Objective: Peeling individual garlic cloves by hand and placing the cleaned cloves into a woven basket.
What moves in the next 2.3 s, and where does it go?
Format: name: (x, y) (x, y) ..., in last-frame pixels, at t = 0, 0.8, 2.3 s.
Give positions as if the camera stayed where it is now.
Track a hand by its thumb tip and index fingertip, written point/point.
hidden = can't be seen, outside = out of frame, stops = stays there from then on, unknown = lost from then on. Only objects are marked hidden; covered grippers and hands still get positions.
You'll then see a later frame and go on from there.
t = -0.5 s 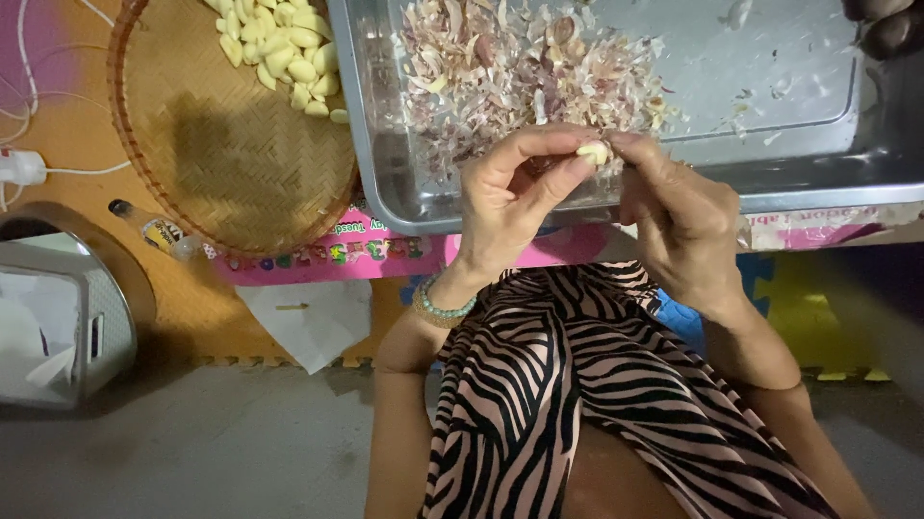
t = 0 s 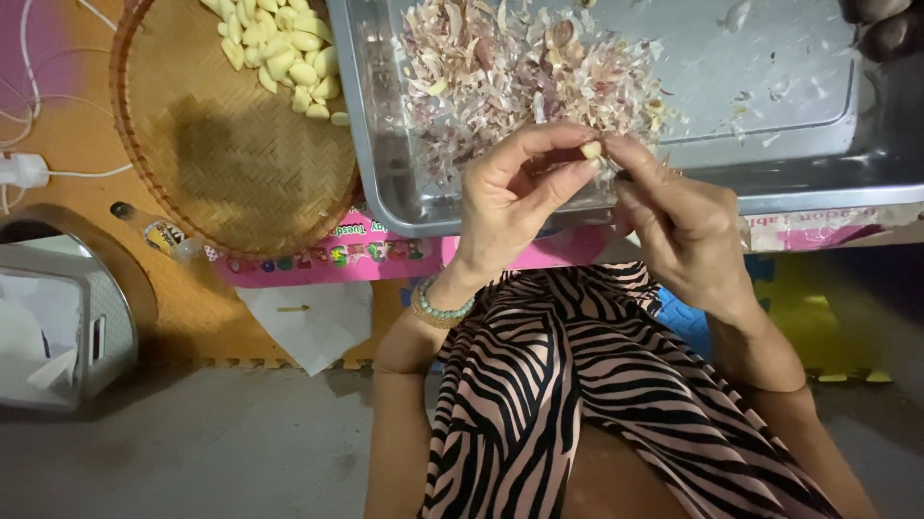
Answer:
right hand: (623, 197)/(613, 139) (618, 199)/(611, 144) (630, 182)/(620, 121)

